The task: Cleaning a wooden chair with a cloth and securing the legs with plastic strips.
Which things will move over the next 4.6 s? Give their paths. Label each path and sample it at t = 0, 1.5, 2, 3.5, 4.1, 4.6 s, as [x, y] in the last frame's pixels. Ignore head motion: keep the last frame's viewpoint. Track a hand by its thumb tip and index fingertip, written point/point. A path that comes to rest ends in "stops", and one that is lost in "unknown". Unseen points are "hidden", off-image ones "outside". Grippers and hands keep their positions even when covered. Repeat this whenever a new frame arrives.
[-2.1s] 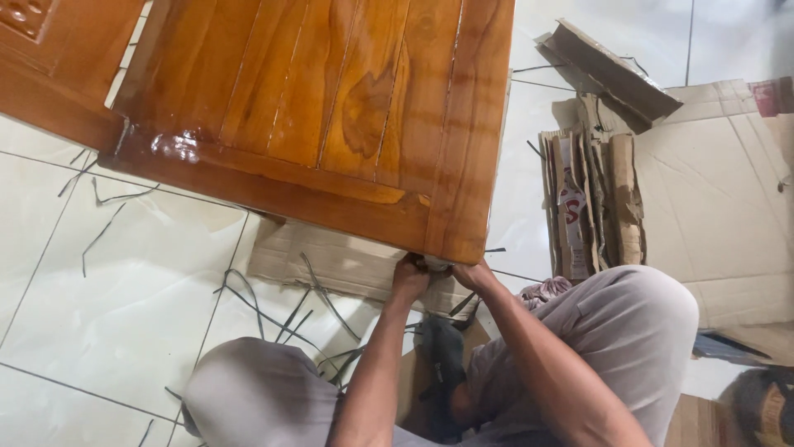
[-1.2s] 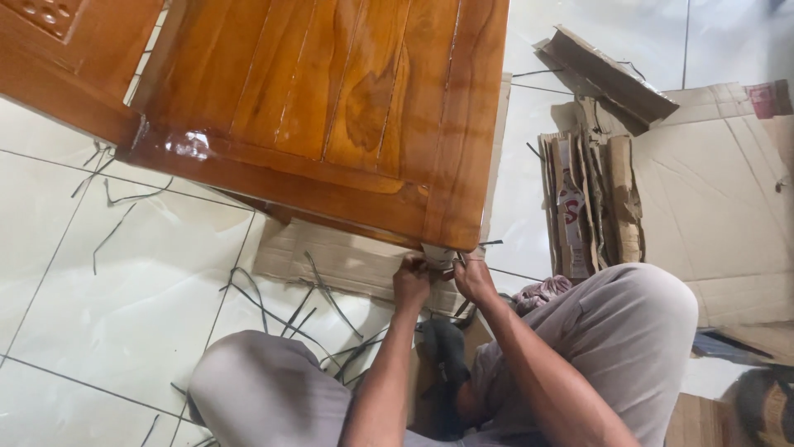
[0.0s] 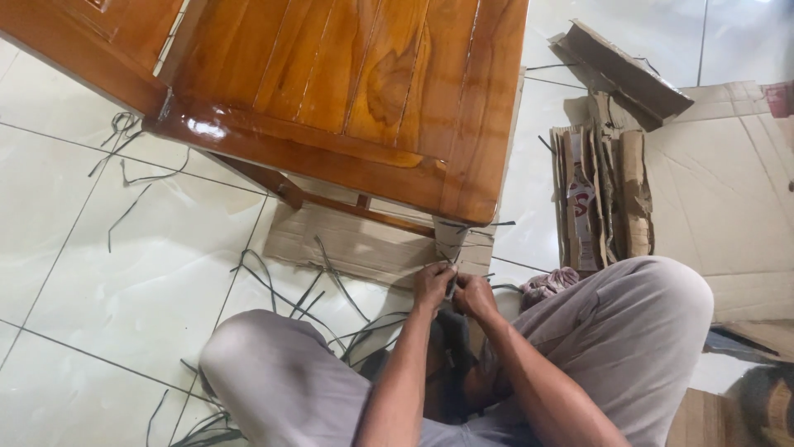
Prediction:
left hand: [456, 267]/[454, 269] [448, 269]/[444, 263] [438, 269]/[440, 266] [446, 269]/[448, 273] [445, 257]/[451, 260] [449, 270]/[456, 264]
right hand: [445, 286]/[449, 282] [459, 277]/[452, 270] [462, 280]/[449, 266] [459, 271]/[453, 271] [458, 260]/[458, 263] [454, 268]/[451, 267]

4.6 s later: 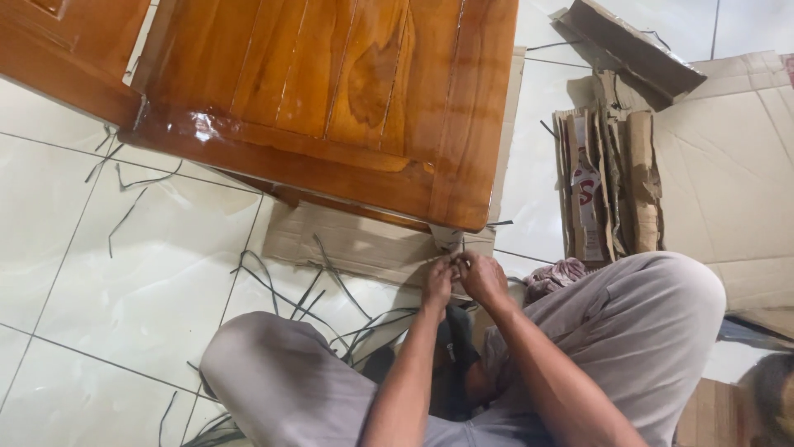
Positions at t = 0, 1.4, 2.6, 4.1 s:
left hand: [454, 265]/[461, 258] [431, 262]/[432, 266] [449, 262]/[449, 263] [452, 254]/[449, 260]
right hand: [458, 263]/[456, 261] [475, 239]/[476, 241] [457, 263]/[456, 258] [456, 257]/[453, 263]

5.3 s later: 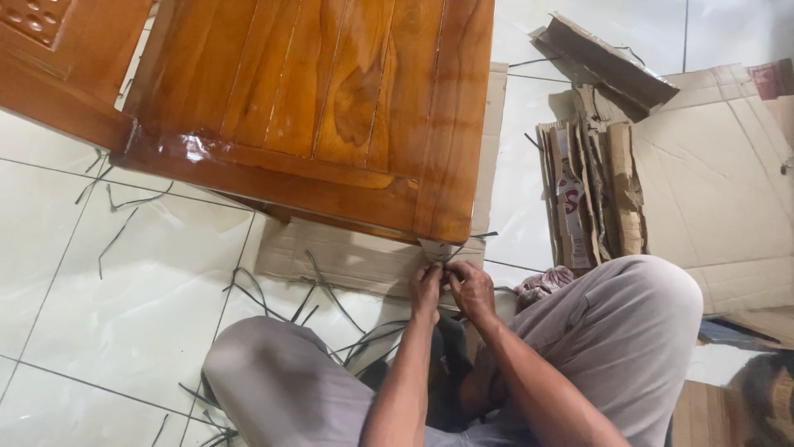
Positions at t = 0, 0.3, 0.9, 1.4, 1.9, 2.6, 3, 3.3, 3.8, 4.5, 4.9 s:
left hand: [441, 264]/[442, 267] [438, 269]/[439, 269] [434, 263]/[440, 263] [444, 263]/[445, 262] [440, 266]/[443, 268] [436, 263]/[435, 264] [442, 259]/[440, 258] [440, 262]/[434, 263] [444, 260]/[436, 260] [411, 239]/[406, 239] [273, 205]/[261, 200]
right hand: [447, 274]/[445, 269] [446, 277]/[444, 273] [446, 268]/[448, 269] [449, 266]/[449, 269] [449, 267]/[449, 271] [464, 258]/[467, 265] [465, 260]/[468, 266] [470, 257]/[471, 270] [474, 258]/[474, 269] [483, 235]/[486, 225] [504, 247]/[493, 182]

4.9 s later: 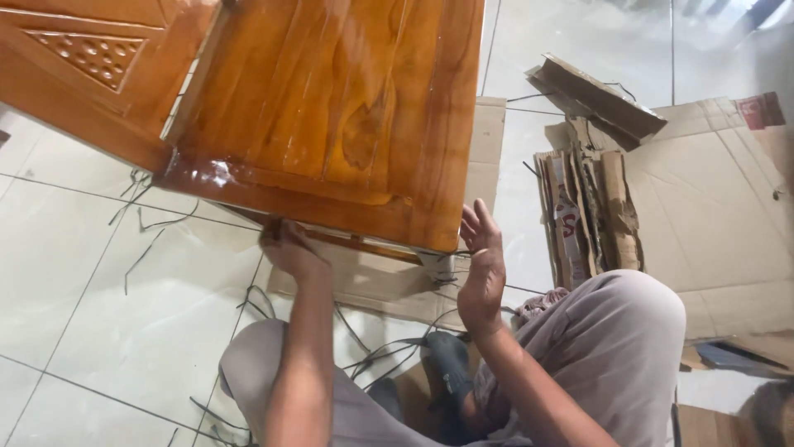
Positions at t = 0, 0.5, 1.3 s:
varnished wooden chair: [295, 120] [283, 126] [267, 122]
black plastic strip: [444, 281] [441, 270] [436, 253]
left hand: [287, 222]/[276, 218] [159, 169]/[146, 174] [184, 197]/[181, 191]
right hand: [488, 253]/[481, 200] [430, 224]/[459, 181] [456, 161]/[462, 122]

